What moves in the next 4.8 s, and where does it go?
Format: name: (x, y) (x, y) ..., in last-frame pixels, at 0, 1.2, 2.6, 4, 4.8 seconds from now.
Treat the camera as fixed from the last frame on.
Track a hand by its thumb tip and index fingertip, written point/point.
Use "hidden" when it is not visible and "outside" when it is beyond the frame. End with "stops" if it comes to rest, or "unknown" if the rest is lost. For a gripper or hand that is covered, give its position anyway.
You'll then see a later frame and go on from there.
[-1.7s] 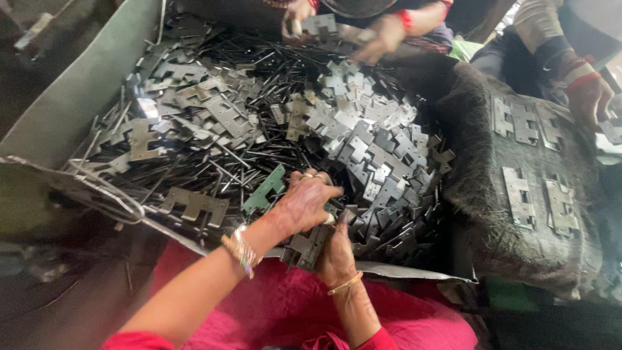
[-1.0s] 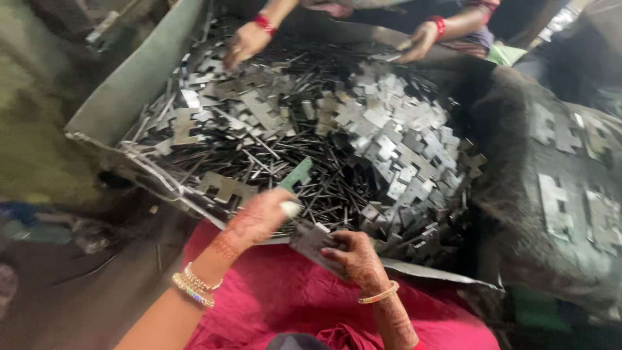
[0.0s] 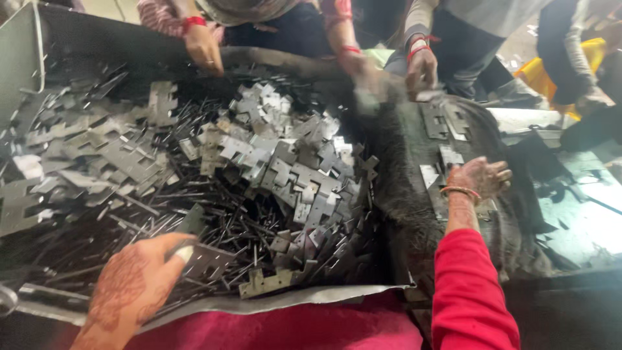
dark steel hinge leaf: (204, 262) (213, 259) (220, 262) (492, 199) (457, 197)
left hand: (190, 250)/(191, 234) (185, 233)/(171, 215) (215, 279)/(201, 267) (159, 198)/(154, 187) (193, 275)/(193, 258)
right hand: (453, 161)/(480, 162) (227, 251)/(217, 246) (225, 245)/(220, 243) (490, 204)/(504, 209) (241, 283)/(222, 275)

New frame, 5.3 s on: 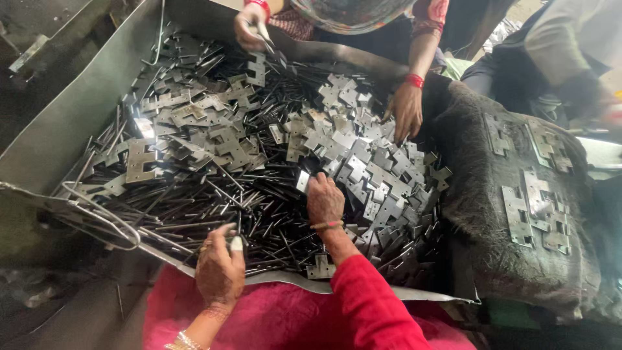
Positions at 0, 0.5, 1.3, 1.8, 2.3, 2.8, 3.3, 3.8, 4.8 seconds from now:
shiny steel hinge: (309, 181) (379, 258) (276, 243) (286, 252) (554, 190) (542, 189) (542, 189) (542, 189) hidden
tarnished steel hinge leaf: (142, 160) (142, 160) (142, 160) (202, 191) (264, 222) (330, 256) (272, 182) (391, 244) (282, 251)
left hand: (234, 238)/(229, 224) (334, 156)/(337, 139) (276, 250)/(268, 239) (159, 178)/(162, 175) unknown
right hand: (312, 187)/(313, 190) (386, 238)/(373, 233) (297, 222)/(284, 223) (296, 255)/(298, 249) (550, 195)/(562, 200) (366, 258)/(367, 226) (267, 179)/(268, 177) (396, 224)/(383, 216) (292, 250)/(291, 233)

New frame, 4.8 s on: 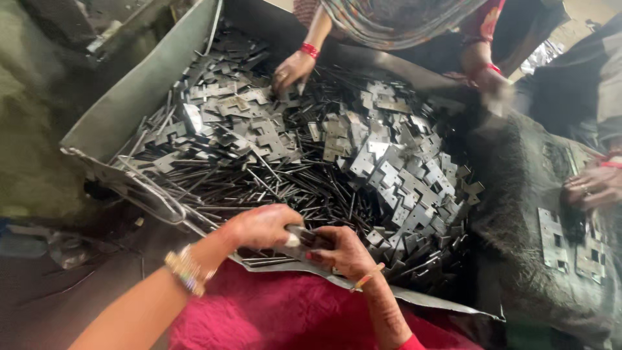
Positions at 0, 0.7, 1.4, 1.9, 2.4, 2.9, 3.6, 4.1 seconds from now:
tarnished steel hinge leaf: (309, 241) (571, 216) (589, 245) (589, 245) (589, 245) hidden hidden hidden
silver hinge leaf: hidden hidden (315, 178) (336, 189) (320, 178) (418, 170) (361, 228) (322, 231)
dark steel hinge leaf: hidden hidden hidden hidden (261, 163) (250, 211) (346, 241) (317, 232)
left hand: (294, 236)/(293, 230) (293, 174)/(292, 168) (256, 215)/(248, 192) (312, 159)/(309, 151) (245, 151)/(237, 147) (239, 194)/(240, 185) (348, 215)/(339, 198) (308, 194)/(303, 190)
right hand: (315, 243)/(315, 227) (556, 221)/(571, 226) (313, 198)/(311, 195) (342, 199)/(343, 201) (326, 189)/(327, 188) (402, 174)/(394, 175) (357, 215)/(347, 210) (329, 242)/(330, 232)

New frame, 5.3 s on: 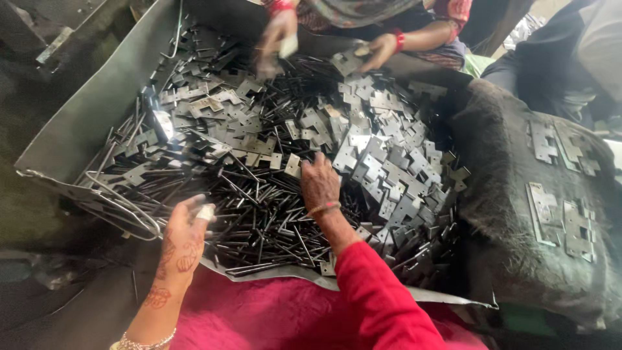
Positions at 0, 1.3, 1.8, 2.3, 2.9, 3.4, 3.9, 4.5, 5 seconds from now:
steel hinge: (296, 165) (334, 266) (318, 244) (501, 200) (557, 209) hidden hidden hidden hidden
steel hinge: hidden hidden hidden hidden (343, 240) (292, 185) (434, 204) (312, 240) (319, 234)
bright silver hinge leaf: hidden (327, 174) (327, 174) (327, 174) (327, 174) (327, 174) (342, 184) hidden hidden
left hand: (212, 213)/(207, 197) (339, 217)/(336, 207) (300, 241)/(297, 235) (268, 159)/(268, 159) (316, 282)/(330, 265) (239, 224)/(247, 208) (324, 172)/(333, 166) (290, 238)/(288, 224) (306, 216)/(304, 211)
right hand: (308, 173)/(308, 174) (354, 220)/(322, 216) (323, 240)/(327, 220) (485, 224)/(497, 218) (348, 220)/(320, 216) (301, 186)/(304, 184) (420, 204)/(413, 202) (332, 222)/(315, 218) (328, 235)/(332, 220)

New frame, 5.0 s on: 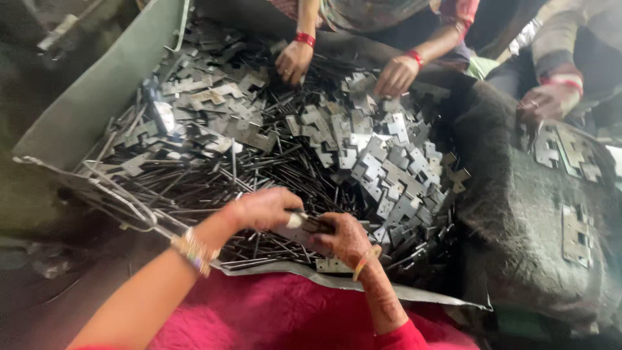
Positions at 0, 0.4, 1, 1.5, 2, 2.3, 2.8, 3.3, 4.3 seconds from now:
steel hinge: (307, 231) (459, 189) (533, 210) (533, 210) (533, 210) (533, 210) hidden hidden hidden
steel hinge: hidden hidden (293, 241) (337, 170) (410, 223) (347, 240) (353, 247) (330, 233) (545, 215)
left hand: (295, 213)/(293, 209) (271, 141)/(268, 134) (270, 217)/(265, 205) (273, 194)/(272, 186) (325, 161)/(321, 156) (289, 172)/(284, 171) (297, 197)/(306, 173) (311, 233)/(304, 221) (227, 152)/(226, 139)
right hand: (317, 233)/(321, 218) (456, 204)/(471, 201) (293, 217)/(288, 216) (346, 177)/(348, 182) (413, 211)/(403, 210) (348, 224)/(335, 218) (354, 236)/(352, 227) (337, 218)/(321, 213) (536, 219)/(554, 222)

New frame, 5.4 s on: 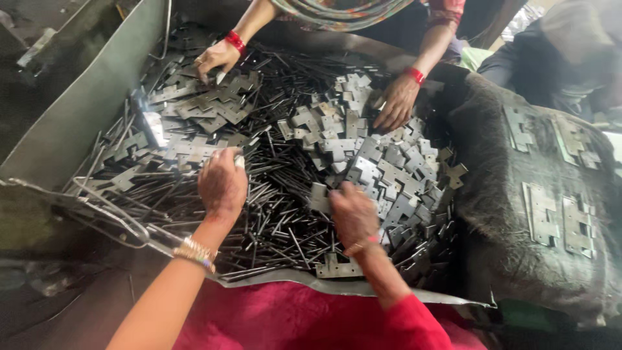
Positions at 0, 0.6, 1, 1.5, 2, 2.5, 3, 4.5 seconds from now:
steel hinge: (322, 198) (365, 241) (346, 244) (336, 250) (300, 232) (472, 207) (550, 222) (550, 222)
grey hinge leaf: hidden hidden hidden hidden hidden hidden (340, 244) (355, 246)
left hand: (237, 164)/(241, 153) (316, 156)/(311, 152) (325, 170)/(312, 166) (354, 220)/(356, 208) (290, 248)/(288, 240) (216, 149)/(216, 153) (310, 261)/(317, 256) (300, 199)/(301, 192)
right hand: (338, 202)/(338, 199) (367, 223)/(364, 216) (351, 229)/(341, 222) (367, 221)/(333, 214) (316, 219)/(318, 208) (474, 223)/(478, 225) (354, 232)/(349, 240) (363, 223)/(352, 215)

